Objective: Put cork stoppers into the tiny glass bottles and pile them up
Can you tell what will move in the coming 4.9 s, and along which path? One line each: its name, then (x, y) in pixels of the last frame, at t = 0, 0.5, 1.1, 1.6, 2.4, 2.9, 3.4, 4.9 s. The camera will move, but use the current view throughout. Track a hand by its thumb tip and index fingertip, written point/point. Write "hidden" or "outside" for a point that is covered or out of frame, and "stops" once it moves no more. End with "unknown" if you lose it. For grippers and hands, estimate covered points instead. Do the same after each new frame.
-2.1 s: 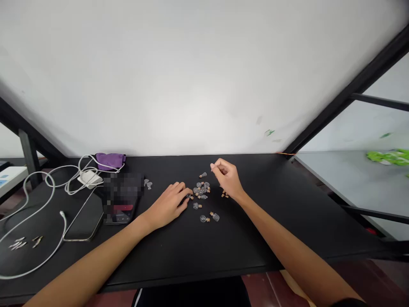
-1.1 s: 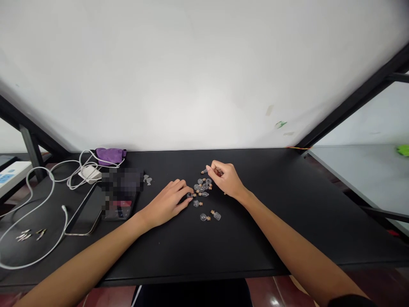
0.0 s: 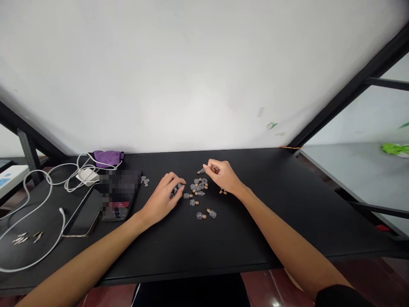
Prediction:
tiny heart-shaped glass bottle: hidden hidden hidden hidden hidden hidden (179, 186) (189, 189)
small cork stopper: hidden hidden hidden hidden hidden (217, 183) (216, 176) (193, 189)
left hand: (182, 186)/(187, 185) (173, 176)/(178, 173) (180, 183)/(186, 180) (186, 191)/(191, 190) (191, 200)/(193, 196) (175, 180)/(177, 178) (181, 189)/(182, 188) (187, 192)/(190, 189)
right hand: (204, 165)/(216, 173) (208, 164)/(220, 170) (208, 172)/(218, 178) (211, 172)/(222, 179) (215, 174)/(225, 179) (216, 183)/(224, 184) (216, 176)/(220, 178) (196, 192)/(195, 190)

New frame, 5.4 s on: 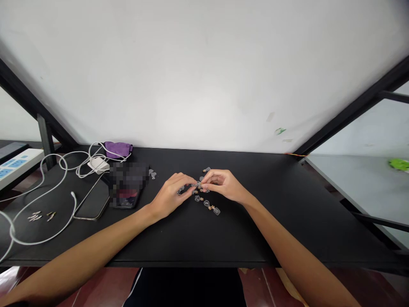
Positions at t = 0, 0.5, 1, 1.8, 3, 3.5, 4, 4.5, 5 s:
tiny heart-shaped glass bottle: (198, 185) (198, 184) (199, 186) (198, 189) (202, 177) (205, 176) (205, 178) (213, 191) (211, 194)
small cork stopper: (202, 185) (202, 185) (202, 187) (201, 188) (206, 175) (209, 174) (208, 177) (215, 187) (214, 190)
left hand: (195, 187)/(198, 185) (196, 191)/(200, 187) (196, 191)/(200, 187) (197, 197)/(200, 192) (192, 186)/(194, 175) (185, 188)/(190, 180) (186, 187)/(190, 187) stops
right hand: (203, 186)/(203, 185) (204, 188)/(203, 184) (204, 189)/(204, 187) (203, 187)/(202, 188) (207, 176)/(208, 175) (211, 174)/(210, 176) (209, 177)/(210, 179) (216, 188)/(221, 189) (214, 189)/(216, 191)

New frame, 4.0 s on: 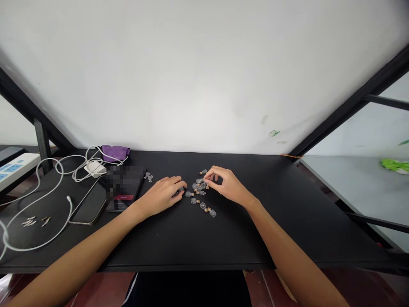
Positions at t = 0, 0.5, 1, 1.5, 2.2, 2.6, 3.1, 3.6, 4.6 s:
tiny heart-shaped glass bottle: (201, 181) (209, 194) stops
tiny round glass bottle: hidden hidden (183, 191) (183, 185) (179, 181) (181, 180) (185, 181) (190, 189) (193, 189)
small cork stopper: (204, 180) (211, 190) stops
small cork stopper: hidden hidden hidden hidden hidden (222, 188) (219, 183) (199, 184) (198, 189)
left hand: (183, 191)/(187, 189) (185, 193)/(187, 191) (185, 193)/(187, 192) (184, 186)/(187, 184) (180, 182)/(182, 181) (181, 183)/(184, 180) (182, 185)/(186, 178) (190, 193)/(194, 188) (190, 196)/(196, 188)
right hand: (205, 180)/(205, 181) (211, 190)/(217, 192) (210, 192)/(213, 194) (211, 185)/(214, 190) (226, 187)/(229, 188) (223, 189)/(223, 188) (219, 183)/(221, 184) (200, 186)/(200, 185) (200, 193)/(199, 191)

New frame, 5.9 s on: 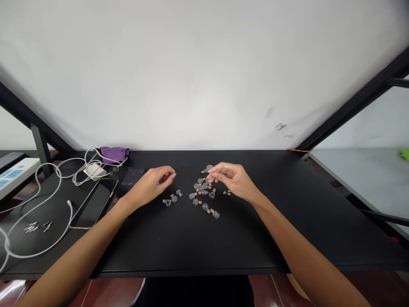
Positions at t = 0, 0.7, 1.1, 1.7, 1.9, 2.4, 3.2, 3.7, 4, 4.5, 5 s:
tiny round glass bottle: (206, 180) (209, 174) (209, 174) (216, 180) (215, 184) hidden hidden hidden hidden hidden hidden
tiny glass bottle: (179, 193) (179, 193) (181, 189) (184, 186) (184, 185) (185, 187) (187, 189) (189, 190) (191, 195) (194, 195) (195, 196)
small cork stopper: (209, 177) (211, 174) (213, 174) (217, 176) (216, 180) hidden hidden hidden hidden hidden hidden
small cork stopper: hidden hidden hidden hidden hidden hidden (223, 193) (197, 191) (194, 194) (197, 195) (199, 197)
left hand: (174, 176)/(175, 178) (180, 196)/(183, 196) (183, 191)/(183, 192) (183, 188)/(185, 188) (183, 187)/(185, 187) (185, 188)/(188, 188) (186, 191)/(191, 191) (189, 192)/(192, 191) (192, 198)/(194, 195) stops
right hand: (211, 173)/(208, 174) (211, 176)/(210, 177) (212, 175)/(214, 174) (217, 176)/(217, 177) (216, 181)/(215, 182) (208, 196)/(207, 194) (224, 193)/(225, 193) (199, 193)/(200, 192) (195, 195)/(196, 195) (198, 198)/(197, 195) (201, 198)/(199, 199)

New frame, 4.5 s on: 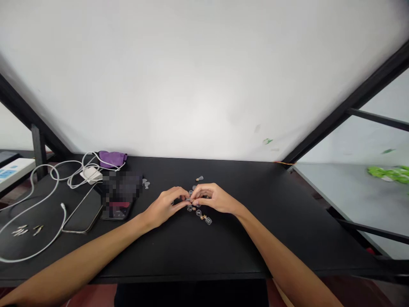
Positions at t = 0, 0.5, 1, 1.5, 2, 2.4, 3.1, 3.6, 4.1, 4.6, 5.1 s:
tiny glass bottle: (190, 200) (191, 202) (199, 192) (202, 189) (203, 194) hidden hidden hidden hidden hidden hidden
tiny glass bottle: hidden hidden hidden (171, 202) (177, 198) (180, 191) (183, 193) (188, 199) (187, 201) (187, 202) (205, 188)
small cork stopper: (192, 200) (194, 203) (203, 190) (205, 189) (205, 192) hidden hidden hidden hidden hidden hidden
small cork stopper: hidden hidden hidden hidden hidden (219, 198) (203, 193) (192, 200) (192, 201) (191, 204) (207, 187)
left hand: (189, 204)/(190, 200) (190, 206)/(191, 201) (187, 198)/(187, 195) (178, 195)/(180, 192) (178, 200)/(182, 200) (180, 193)/(186, 190) (183, 196)/(187, 190) (187, 204)/(192, 196) (188, 205)/(192, 198) (188, 207)/(194, 200) (179, 192)/(180, 195)
right hand: (193, 203)/(192, 201) (196, 204)/(194, 205) (204, 188)/(203, 190) (205, 190)/(205, 189) (205, 192)/(205, 192) (219, 199)/(220, 196) (203, 194)/(204, 192) (194, 206)/(194, 200) (194, 205)/(194, 203) (195, 204)/(191, 206) (207, 184)/(205, 186)

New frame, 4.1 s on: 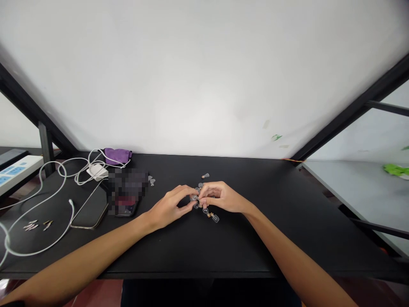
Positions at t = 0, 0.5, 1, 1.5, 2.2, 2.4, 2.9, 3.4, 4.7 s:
tiny glass bottle: (194, 198) (194, 200) (212, 186) (212, 186) (212, 190) (213, 188) (215, 187) (215, 188) hidden
tiny glass bottle: (169, 205) (169, 205) (169, 205) (169, 205) (181, 196) (184, 196) (189, 193) (186, 189) (198, 197)
small cork stopper: (199, 199) (198, 201) (214, 184) (215, 185) (214, 189) hidden hidden hidden hidden
small cork stopper: hidden hidden hidden hidden hidden hidden hidden (225, 190) (202, 198)
left hand: (194, 203)/(199, 196) (195, 204)/(201, 198) (185, 189)/(186, 192) (173, 216)/(168, 198) (183, 199)/(185, 199) (184, 199)/(190, 196) (188, 195)/(194, 190) (186, 191)/(192, 188) (195, 199)/(198, 197)
right hand: (201, 202)/(201, 200) (202, 201)/(198, 203) (214, 181)/(212, 183) (218, 186)/(217, 189) (215, 190)/(216, 190) (215, 190)/(215, 187) (215, 184)/(217, 187) (223, 191)/(227, 192) (204, 201)/(206, 199)

